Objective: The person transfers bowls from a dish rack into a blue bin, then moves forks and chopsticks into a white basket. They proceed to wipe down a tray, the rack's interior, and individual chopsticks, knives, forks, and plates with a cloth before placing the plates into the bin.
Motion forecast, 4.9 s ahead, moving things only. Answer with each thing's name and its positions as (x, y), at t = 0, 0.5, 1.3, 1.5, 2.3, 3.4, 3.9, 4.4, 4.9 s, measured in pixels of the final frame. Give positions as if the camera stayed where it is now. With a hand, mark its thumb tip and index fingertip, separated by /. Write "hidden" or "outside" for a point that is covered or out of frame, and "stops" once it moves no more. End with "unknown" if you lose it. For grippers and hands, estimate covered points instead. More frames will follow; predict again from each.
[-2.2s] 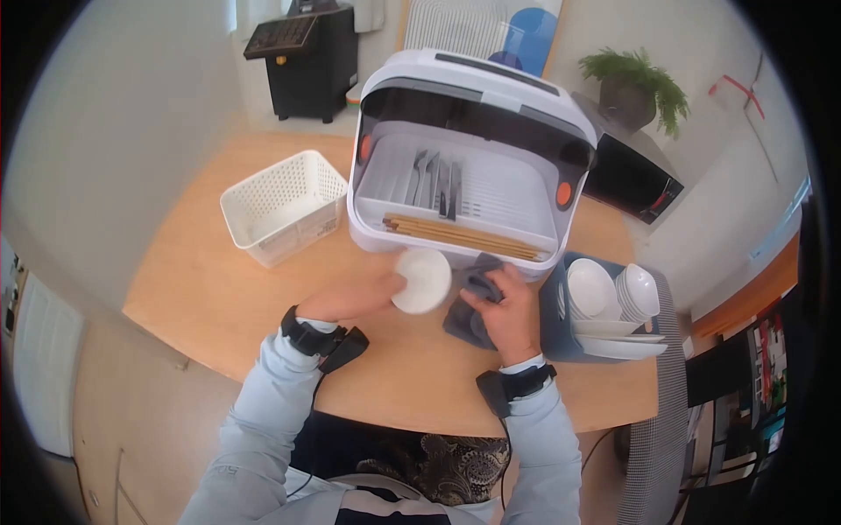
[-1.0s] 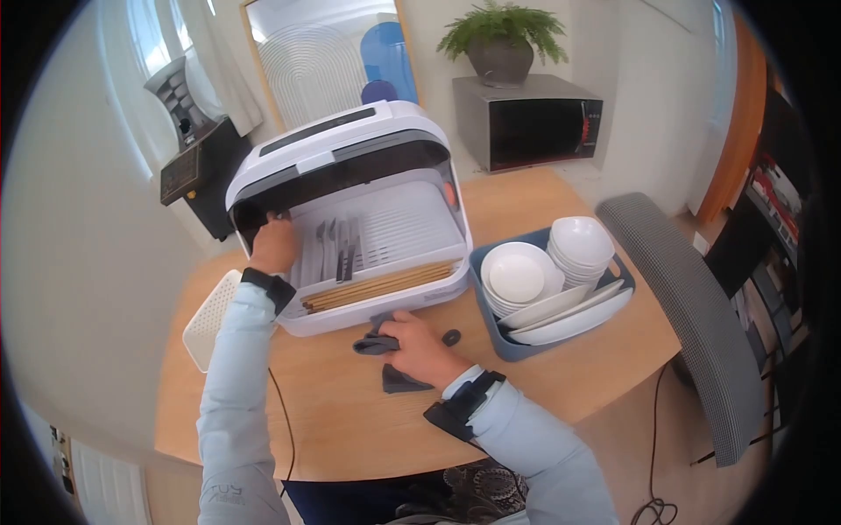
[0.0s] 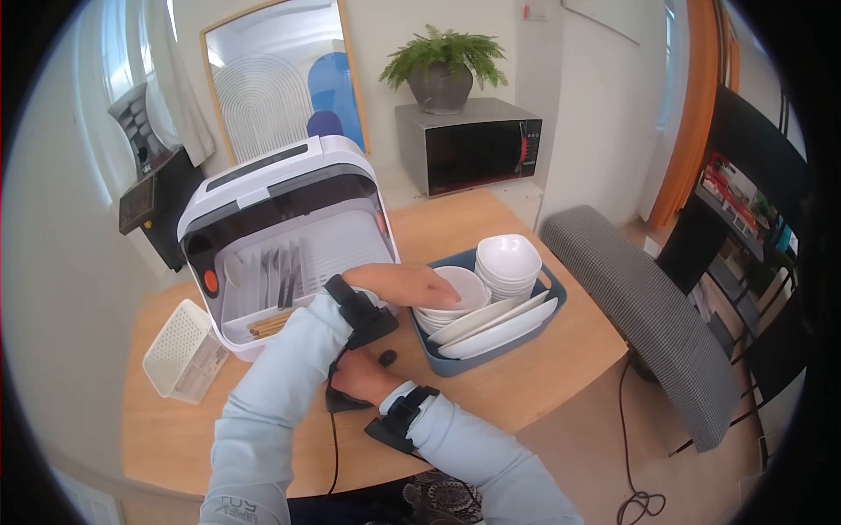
small white dish: (443, 287) (402, 267) (338, 347) (325, 364) (281, 327) (328, 378) (298, 341) (304, 359) (294, 361)
dark grey cloth: (346, 395) (346, 393) (284, 379) (308, 357) (282, 377) (313, 370) (284, 388) (311, 356) (316, 391)
left hand: (443, 309)/(456, 298) (380, 270)/(395, 267) (307, 382)/(304, 359) (312, 386)/(320, 371) (259, 354)/(272, 338) (296, 371)/(308, 366) (253, 352)/(293, 344) (253, 356)/(289, 338) (249, 347)/(281, 353)
right hand: (324, 373)/(314, 350) (318, 374)/(316, 356) (301, 388)/(284, 366) (303, 358)/(301, 335) (304, 381)/(278, 369) (303, 383)/(302, 363) (294, 399)/(276, 389) (305, 354)/(302, 339) (299, 359)/(298, 353)

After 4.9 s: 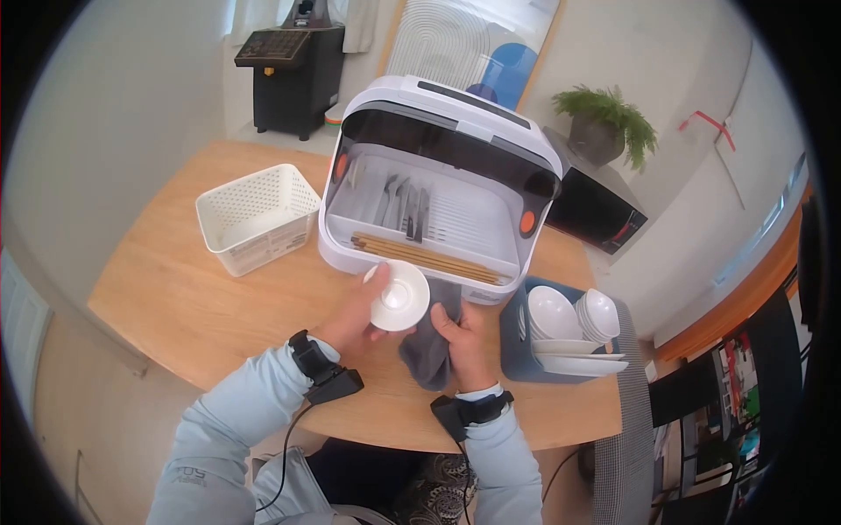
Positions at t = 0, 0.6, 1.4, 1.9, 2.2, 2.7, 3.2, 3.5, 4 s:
small white dish: (396, 295) (395, 287) (397, 292) (402, 297) (364, 252) hidden hidden hidden (345, 196)
dark grey cloth: (431, 341) (425, 305) (419, 316) (410, 328) (436, 311) (430, 320) (429, 321) (427, 327) (487, 347)
left hand: (384, 262)/(409, 285) (377, 258)/(405, 282) (378, 257)/(407, 278) (390, 271)/(405, 289) (359, 246)/(370, 251) (353, 181)/(354, 173) (359, 200)/(353, 188) (419, 207)/(421, 183) (569, 335)/(572, 326)
right hand: (438, 303)/(429, 295) (434, 326)/(421, 302) (435, 331)/(421, 310) (428, 341)/(412, 324) (443, 328)/(434, 314) (436, 334)/(426, 323) (433, 335)/(424, 326) (426, 338)/(419, 334) (428, 339)/(443, 301)

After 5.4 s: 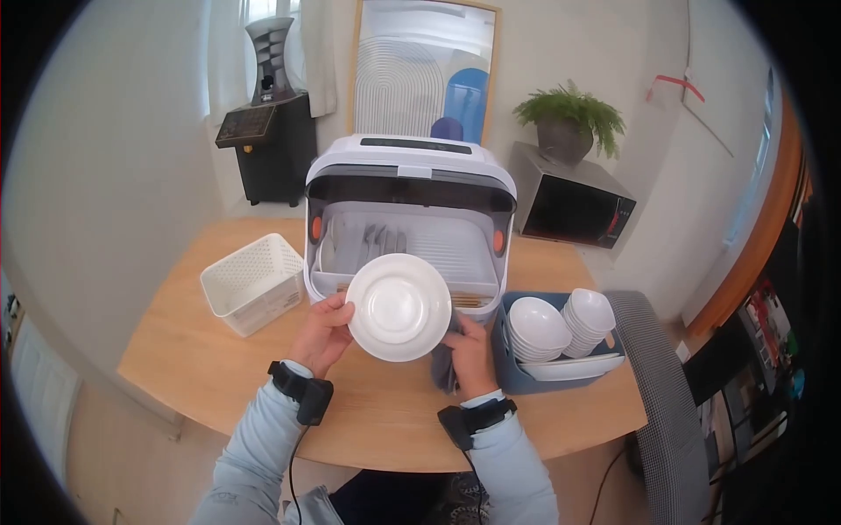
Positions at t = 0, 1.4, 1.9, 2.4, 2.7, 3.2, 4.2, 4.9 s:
medium white plate: (398, 307) (403, 315) (397, 348) (384, 323) (382, 329) (403, 367) (415, 367) (410, 337)
dark grey cloth: (445, 358) (443, 337) (423, 339) (365, 360) (396, 345) (445, 333) (442, 338) (419, 364)
left hand: (353, 302)/(365, 294) (362, 315)/(375, 310) (380, 321)/(395, 319) (352, 309)/(378, 317) (348, 299)/(372, 300) (376, 321)/(399, 326) (400, 364)/(418, 361) (372, 322)/(407, 326)
right hand: (435, 329)/(434, 311) (434, 310)/(443, 292) (411, 328)/(419, 305) (375, 379)/(342, 356) (399, 364)/(384, 338) (424, 335)/(428, 309) (435, 319)/(432, 305) (403, 376)/(419, 338)

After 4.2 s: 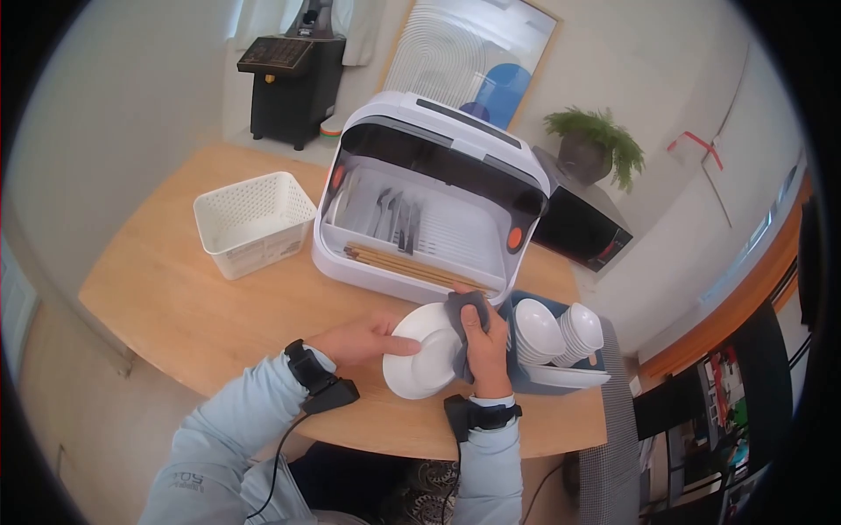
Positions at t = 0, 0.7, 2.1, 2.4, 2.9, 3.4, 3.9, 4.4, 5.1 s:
medium white plate: (426, 349) (427, 317) (415, 323) (418, 328) (415, 340) (406, 307) (403, 315) (429, 300) (421, 354)
dark grey cloth: (465, 325) (452, 350) (420, 346) (452, 322) (412, 353) (433, 324) (455, 320) (460, 337) (455, 342)
left hand: (420, 345)/(433, 344) (397, 295)/(428, 305) (383, 280)/(410, 292) (391, 282)/(410, 293) (388, 284)/(409, 294) (385, 283)/(397, 278) (385, 277)/(396, 285) (414, 329)/(416, 292) (416, 344)/(428, 323)
right hand: (465, 305)/(459, 289) (429, 360)/(460, 324) (413, 361)/(419, 341) (450, 332)/(461, 318) (412, 361)/(414, 340) (431, 335)/(442, 318) (447, 327)/(465, 311) (463, 309)/(484, 312) (451, 324)/(473, 314)

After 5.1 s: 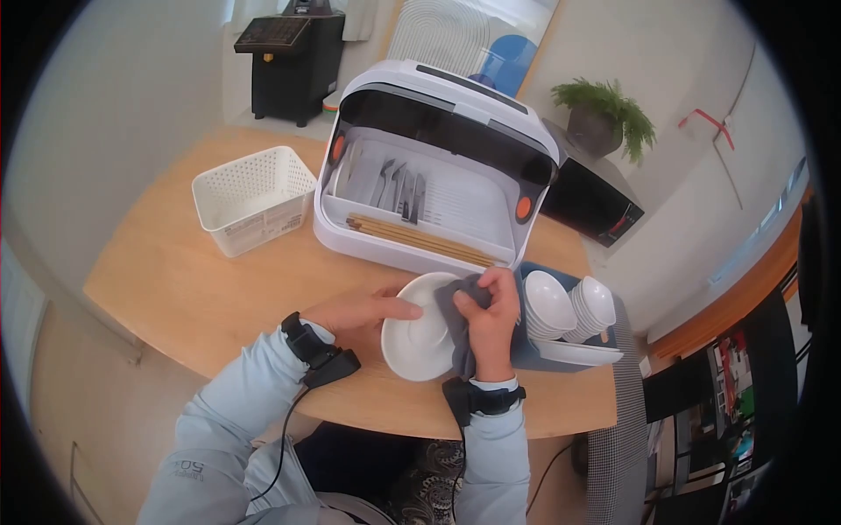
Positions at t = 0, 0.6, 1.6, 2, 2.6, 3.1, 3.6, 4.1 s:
medium white plate: (426, 327) (401, 341) (372, 152) (375, 151) (374, 161) (374, 155) (387, 144) (389, 144)
dark grey cloth: (461, 315) (428, 313) (445, 323) stops
left hand: (419, 317)/(433, 295) (400, 330)/(425, 322) (353, 166)/(351, 150) (366, 154)/(361, 133) (369, 149)/(354, 129) (360, 148)/(355, 144) (372, 152)/(371, 149) (371, 140)/(370, 137)
right hand: (457, 296)/(480, 285) (426, 306)/(443, 293) (441, 296)/(463, 286) (441, 299)/(461, 288) stops

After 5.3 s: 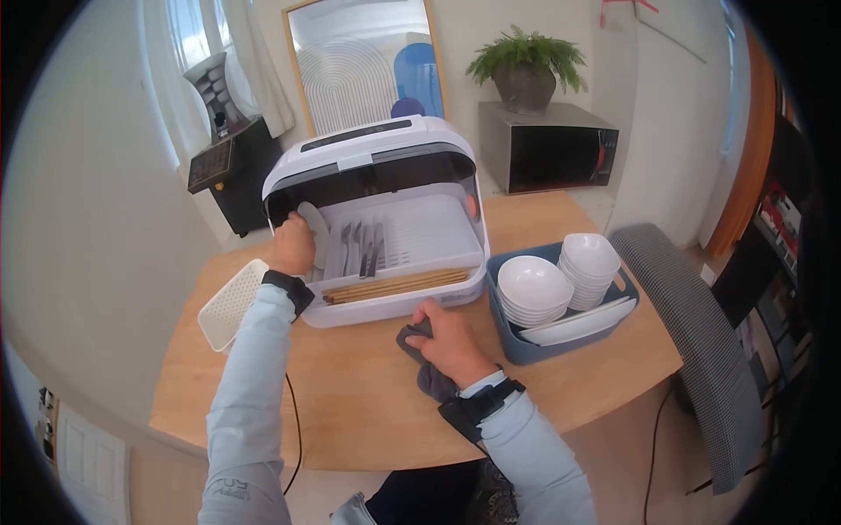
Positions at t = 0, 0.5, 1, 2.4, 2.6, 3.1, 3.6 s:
large off-white plate: (578, 316) (578, 316) (578, 316) (468, 281) (414, 333) (401, 316) (392, 315)
dark grey cloth: (423, 358) (425, 359) hidden (443, 362) (448, 378) (440, 385) (430, 380)
left hand: (308, 231)/(295, 222) (358, 236)/(346, 231) (561, 310)/(556, 303) (437, 309)/(402, 312) (378, 378)/(362, 373) (318, 335)/(309, 311) (355, 337)/(355, 310)
right hand: (412, 338)/(424, 319) (411, 341)/(423, 322) (416, 338)/(418, 314) (422, 313)/(428, 290) (457, 283)/(428, 296) (420, 314)/(412, 303) (416, 314)/(414, 296)

